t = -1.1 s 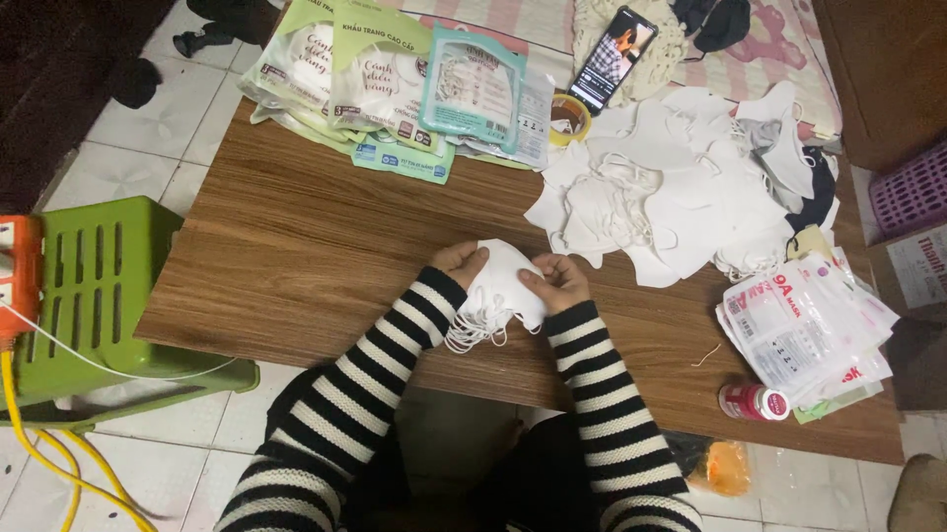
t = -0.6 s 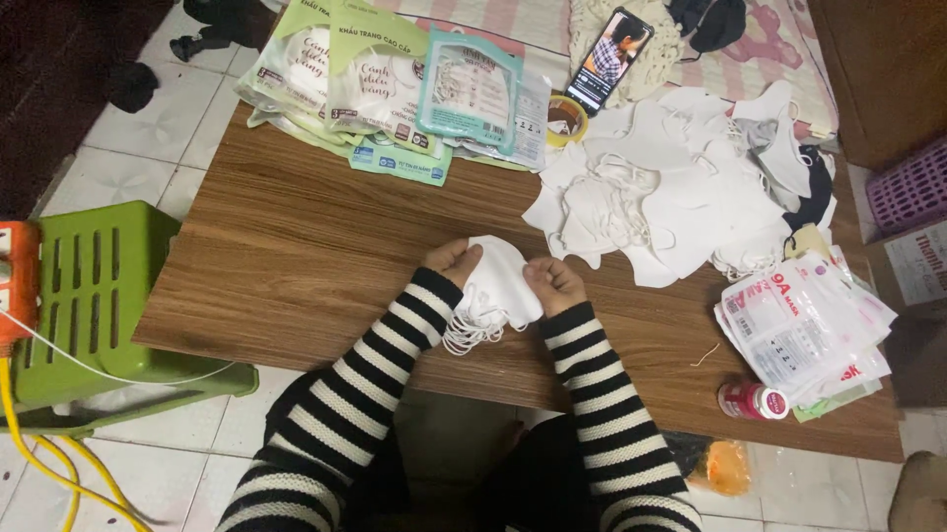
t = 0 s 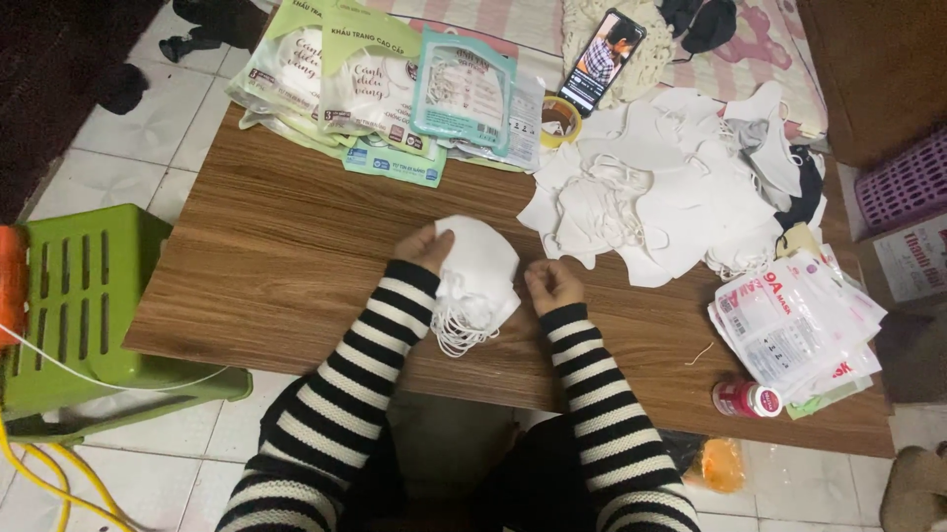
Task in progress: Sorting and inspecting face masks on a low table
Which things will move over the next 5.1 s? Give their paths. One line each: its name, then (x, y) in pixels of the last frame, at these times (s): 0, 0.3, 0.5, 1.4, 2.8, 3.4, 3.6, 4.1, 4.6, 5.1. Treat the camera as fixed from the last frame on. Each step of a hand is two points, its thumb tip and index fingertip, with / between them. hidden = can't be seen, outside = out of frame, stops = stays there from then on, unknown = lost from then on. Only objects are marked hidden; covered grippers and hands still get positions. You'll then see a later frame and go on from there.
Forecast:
stack of white face masks: (473, 281) (461, 272) (457, 268) (457, 263) (464, 269) (467, 271) (466, 270) (466, 273) (477, 292) (467, 265)
bunch of white masks with tangled ear loops: (599, 210) (599, 210) (599, 210) (629, 184) hidden hidden hidden hidden hidden hidden
single white face mask: hidden hidden hidden (575, 226) (575, 226) (572, 225) (573, 221) (528, 278) (497, 286) hidden
left hand: (447, 232)/(450, 230) (421, 216)/(426, 218) (418, 213)/(425, 214) (419, 208)/(423, 208) (425, 213)/(431, 213) (433, 220)/(437, 217) (436, 219)/(439, 217) (459, 230)/(458, 221) (481, 254)/(486, 251) (449, 221)/(450, 211)
right hand: (526, 273)/(531, 268) (541, 264)/(554, 248) (540, 248)/(569, 213) (640, 199)/(644, 196) (534, 264)/(546, 237) (540, 250)/(543, 241) (555, 239)/(555, 230) (554, 240)/(554, 230) (505, 257)/(509, 247) (535, 240)/(539, 227)

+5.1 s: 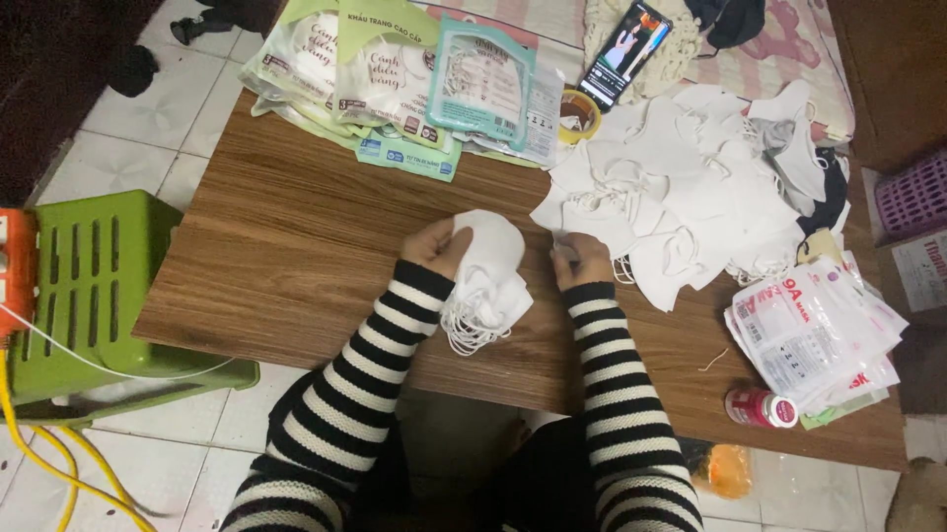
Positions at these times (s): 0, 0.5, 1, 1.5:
right hand: (555, 248)/(560, 236) (558, 249)/(567, 235) (569, 260)/(570, 239) (572, 262)/(573, 241)

